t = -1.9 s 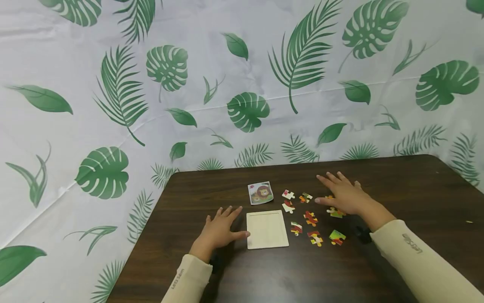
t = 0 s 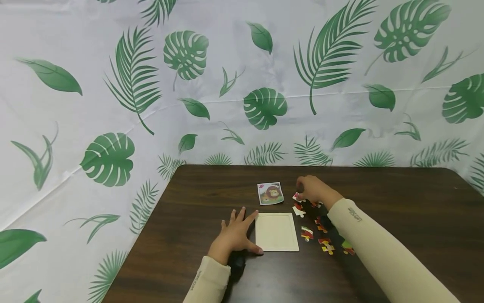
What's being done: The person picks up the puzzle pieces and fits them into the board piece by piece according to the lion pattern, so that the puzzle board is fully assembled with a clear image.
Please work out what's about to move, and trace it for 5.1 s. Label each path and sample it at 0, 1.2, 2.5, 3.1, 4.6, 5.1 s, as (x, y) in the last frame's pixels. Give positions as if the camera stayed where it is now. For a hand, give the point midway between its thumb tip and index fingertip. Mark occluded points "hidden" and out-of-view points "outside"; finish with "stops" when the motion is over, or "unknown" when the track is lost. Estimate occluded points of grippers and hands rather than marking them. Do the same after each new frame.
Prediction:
white puzzle piece with pink mark: (298, 197) (299, 197) (273, 216) (265, 221) stops
right hand: (299, 193) (302, 193) (274, 212) (267, 217) stops

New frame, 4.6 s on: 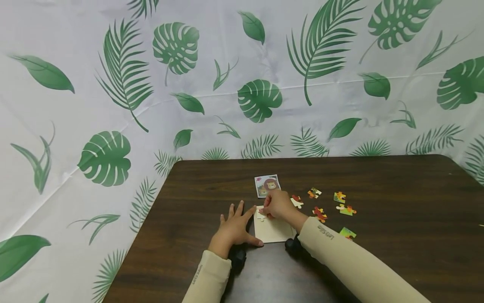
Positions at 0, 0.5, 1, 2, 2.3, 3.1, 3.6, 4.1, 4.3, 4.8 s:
white puzzle piece with red-brown patch: (296, 202) (296, 202) (296, 202) (296, 202) (296, 202) (297, 201) (298, 201) (295, 200) (289, 201) (274, 208)
right hand: (265, 210) (265, 211) (275, 199) (305, 195) (297, 198) (297, 201) (299, 195) (296, 192) (291, 194) (281, 203)

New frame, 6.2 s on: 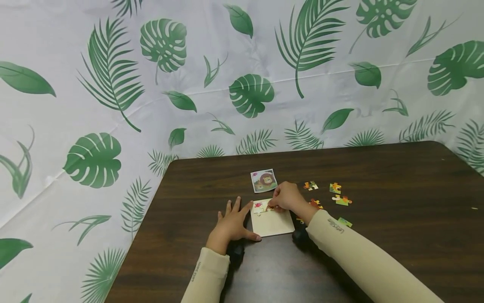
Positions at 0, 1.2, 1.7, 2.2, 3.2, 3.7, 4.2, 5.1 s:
white, red and yellow puzzle piece: (301, 216) (301, 216) (301, 216) (301, 215) (299, 213) (285, 206) (280, 204) (278, 205)
right hand: (273, 204) (272, 207) (282, 195) (303, 212) (302, 213) (288, 207) (282, 206) (280, 206)

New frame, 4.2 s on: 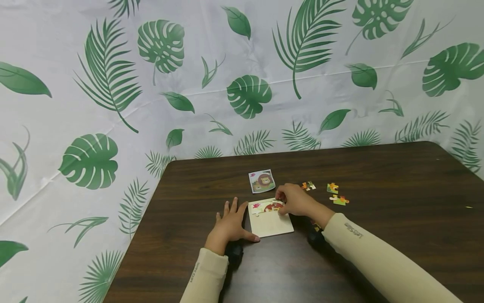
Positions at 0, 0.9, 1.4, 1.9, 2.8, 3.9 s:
right hand: (280, 207) (278, 207) (278, 206) (276, 204) (277, 205) (313, 181)

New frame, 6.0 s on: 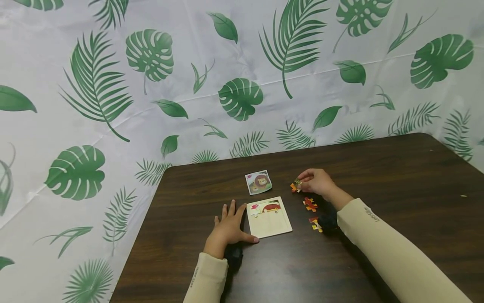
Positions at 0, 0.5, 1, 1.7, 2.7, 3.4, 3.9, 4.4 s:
green, orange and white puzzle piece: (296, 186) (287, 193) (277, 204) (263, 213) (260, 218) stops
right hand: (300, 183) (291, 188) (278, 197) (266, 211) (258, 211) (266, 217) stops

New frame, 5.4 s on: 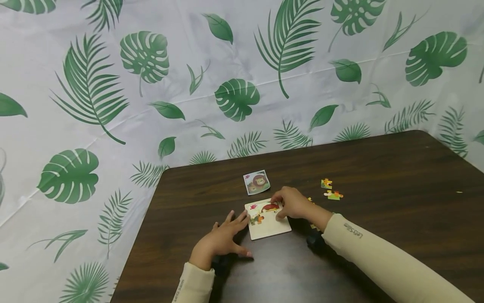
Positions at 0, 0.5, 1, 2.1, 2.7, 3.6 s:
left hand: (254, 233) (257, 235) (259, 233) (262, 231) (260, 229) (257, 219)
right hand: (275, 211) (278, 210) (278, 210) (277, 211) (282, 206) (309, 202)

